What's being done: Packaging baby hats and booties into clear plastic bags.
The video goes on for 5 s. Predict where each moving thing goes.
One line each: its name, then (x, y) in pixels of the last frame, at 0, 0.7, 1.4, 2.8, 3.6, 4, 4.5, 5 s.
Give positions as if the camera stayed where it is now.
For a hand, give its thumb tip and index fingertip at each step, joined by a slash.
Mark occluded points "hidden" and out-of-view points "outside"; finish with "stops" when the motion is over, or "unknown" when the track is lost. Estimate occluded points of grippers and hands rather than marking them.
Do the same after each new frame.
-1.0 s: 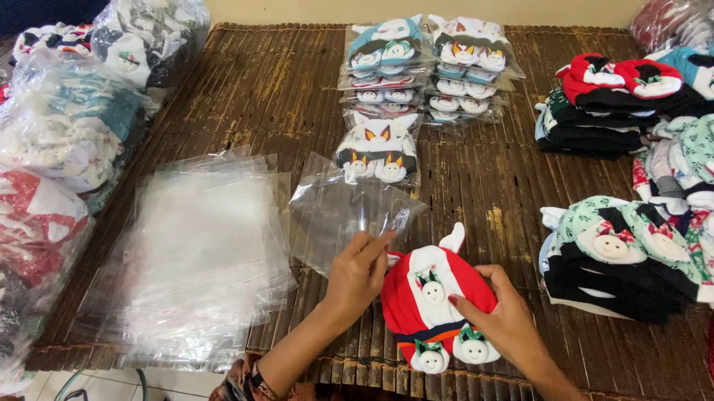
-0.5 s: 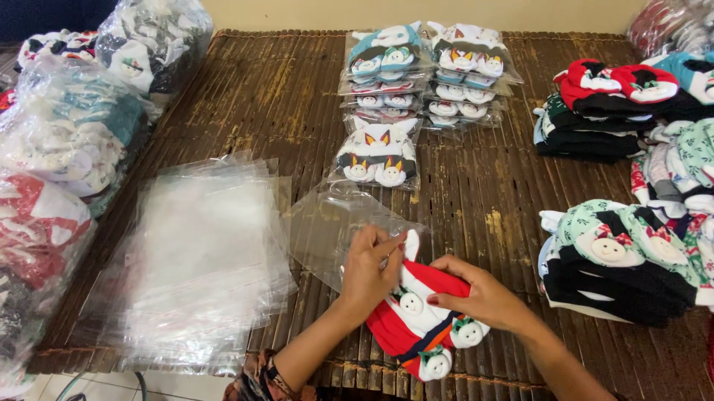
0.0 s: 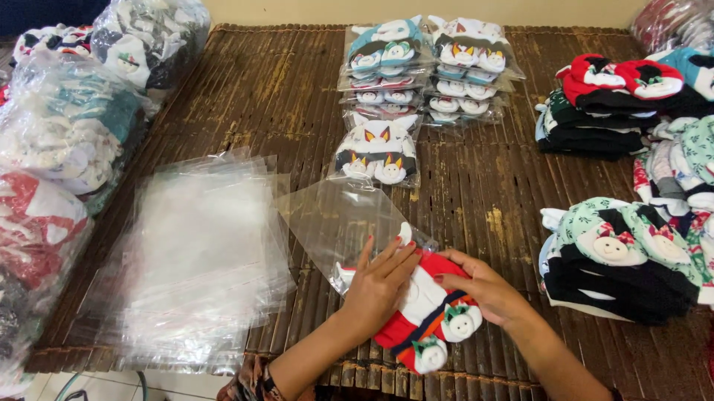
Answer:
red and white baby hat with booties set: (419, 301) (416, 276) (403, 257) (417, 259) stops
clear plastic bag: (350, 228) (394, 236) (390, 231) (414, 245) (408, 239) stops
left hand: (405, 280)/(417, 256) (429, 334)/(422, 270) (404, 324)/(401, 271) (399, 303)/(393, 270) (379, 300)/(387, 277) (386, 295)/(391, 277) (404, 303)/(402, 285) (390, 301)/(398, 270)
right hand: (441, 282)/(433, 259) (475, 309)/(460, 245) (462, 295)/(446, 234) (441, 354)/(437, 335) (419, 296)/(421, 288) (421, 299)/(422, 291) (432, 335)/(424, 303) (402, 334)/(402, 291)

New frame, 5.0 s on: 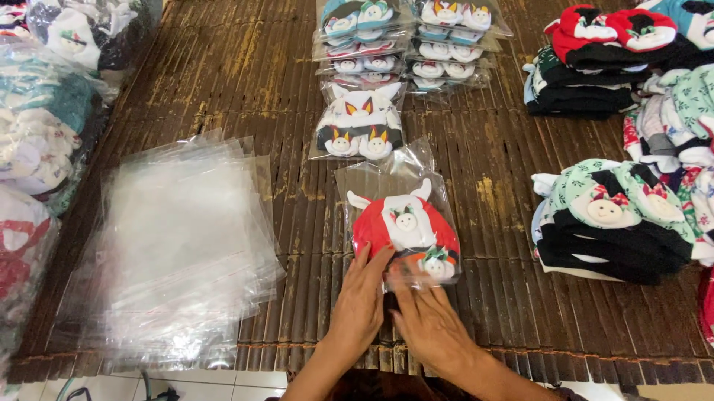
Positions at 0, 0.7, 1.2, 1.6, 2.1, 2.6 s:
red and white baby hat with booties set: (406, 234) (406, 230) (401, 226) (413, 262) (405, 227) (401, 216)
clear plastic bag: (399, 217) (400, 214) (394, 215) (409, 251) (408, 241) (409, 243)
left hand: (383, 283)/(389, 251) (381, 275)/(388, 241) (400, 277)/(407, 242) (421, 312)/(433, 277) (446, 315)/(460, 281) (446, 343)/(446, 291)
right hand: (396, 314)/(395, 272) (402, 310)/(403, 267) (412, 301)/(417, 254) (423, 334)/(422, 287) (399, 291)/(399, 253) (425, 340)/(421, 274)

